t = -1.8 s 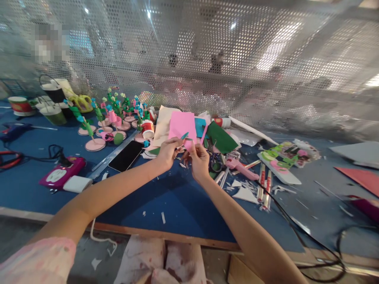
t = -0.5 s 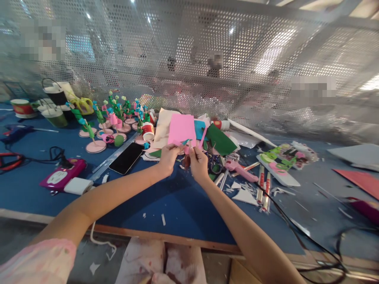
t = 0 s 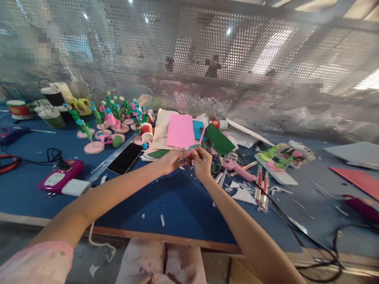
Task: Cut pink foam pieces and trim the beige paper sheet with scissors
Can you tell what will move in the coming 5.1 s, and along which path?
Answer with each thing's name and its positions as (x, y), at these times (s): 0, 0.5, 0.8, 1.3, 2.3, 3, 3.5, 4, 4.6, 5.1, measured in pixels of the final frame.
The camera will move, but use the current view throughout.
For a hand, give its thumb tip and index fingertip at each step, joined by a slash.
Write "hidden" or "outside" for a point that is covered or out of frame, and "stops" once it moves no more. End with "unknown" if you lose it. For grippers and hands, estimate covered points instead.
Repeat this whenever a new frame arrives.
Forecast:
left hand: (192, 152)/(187, 155) (192, 150)/(188, 155) (190, 147)/(187, 152) (192, 147)/(189, 153) (191, 154)/(192, 145) (191, 154)/(193, 155) (192, 159)/(197, 149) (190, 154)/(193, 145) (190, 157)/(194, 146) (190, 155)/(192, 144)
right hand: (190, 148)/(191, 158) (188, 150)/(188, 158) (191, 149)/(187, 157) (193, 149)/(188, 157) (194, 143)/(185, 159) (191, 150)/(193, 165) (190, 153)/(189, 165) (189, 144)/(188, 152) (187, 151)/(184, 152) (186, 145)/(185, 150)

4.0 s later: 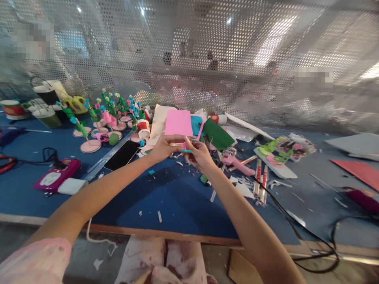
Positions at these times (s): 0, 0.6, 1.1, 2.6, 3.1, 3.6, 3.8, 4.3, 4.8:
left hand: (186, 150)/(189, 141) (186, 153)/(190, 142) (186, 151)/(188, 139) (185, 151)/(190, 138) (184, 148)/(185, 137) (183, 150)/(183, 148) (181, 142)/(179, 150) (186, 144)/(183, 153) (185, 143)/(180, 149)
right hand: (185, 139)/(185, 148) (183, 147)/(180, 149) (182, 141)/(181, 146) (187, 141)/(185, 150) (188, 141)/(187, 150) (186, 148)/(184, 152) (188, 147)/(184, 149) (189, 149)/(184, 149) (191, 140)/(190, 153)

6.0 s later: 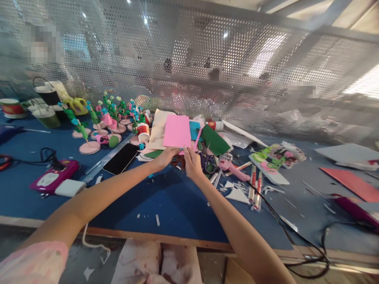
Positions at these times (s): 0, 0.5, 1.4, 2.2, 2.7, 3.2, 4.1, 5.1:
left hand: (184, 148)/(179, 155) (180, 148)/(178, 156) (174, 152)/(177, 158) (176, 151)/(174, 158) (179, 150)/(173, 159) (177, 150)/(174, 160) stops
right hand: (185, 149)/(183, 158) (181, 149)/(182, 157) (177, 150)/(176, 158) (179, 149)/(179, 160) (180, 152)/(179, 157) (180, 153)/(176, 156) stops

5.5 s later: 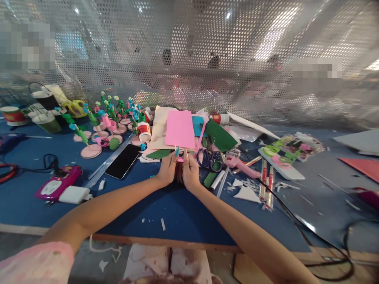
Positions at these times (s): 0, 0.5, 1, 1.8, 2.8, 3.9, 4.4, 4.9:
right hand: (186, 156)/(181, 165) (186, 156)/(181, 164) (183, 152)/(180, 161) (184, 152)/(181, 158) (185, 149)/(184, 157) (185, 155)/(178, 158) (185, 157)/(182, 164) (186, 158)/(181, 161)

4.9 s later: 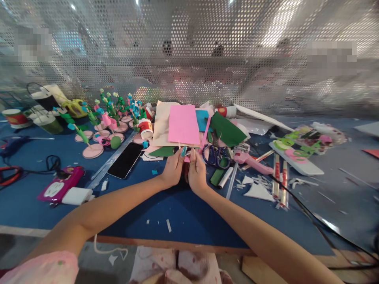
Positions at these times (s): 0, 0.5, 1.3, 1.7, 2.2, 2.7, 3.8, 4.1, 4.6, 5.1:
right hand: (191, 155)/(185, 159) (191, 154)/(185, 159) (190, 157)/(185, 165) (190, 149)/(184, 156) (186, 151)/(181, 154) (187, 152)/(182, 155) (189, 156)/(186, 164) (190, 153)/(187, 162) (190, 149)/(182, 154) (196, 145)/(190, 152)

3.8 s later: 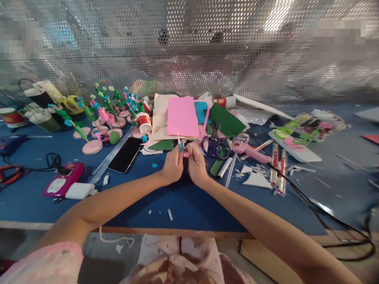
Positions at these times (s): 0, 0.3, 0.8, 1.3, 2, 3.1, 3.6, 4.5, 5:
small pink foam strip: (186, 154) (186, 150) (184, 146) (185, 144) (185, 147) (179, 132) (170, 120) (172, 129) (173, 128)
purple-handled scissors: (216, 147) (216, 147) (216, 147) (216, 147) (216, 147) (213, 134) (203, 124) (195, 139) (194, 140)
left hand: (182, 150)/(186, 145) (183, 146)/(187, 147) (185, 150)/(183, 149) (184, 147)/(185, 142) (188, 151)/(183, 148) (182, 135)/(181, 128) (175, 125)/(174, 115) (184, 138)/(181, 127) (184, 137)/(175, 122)
right hand: (188, 148)/(185, 156) (189, 145)/(186, 154) (189, 141)/(181, 146) (195, 136)/(189, 144) (185, 139)/(181, 143) (209, 142)/(213, 142) (201, 135)/(203, 132) (191, 147)/(195, 134) (191, 147)/(194, 134)

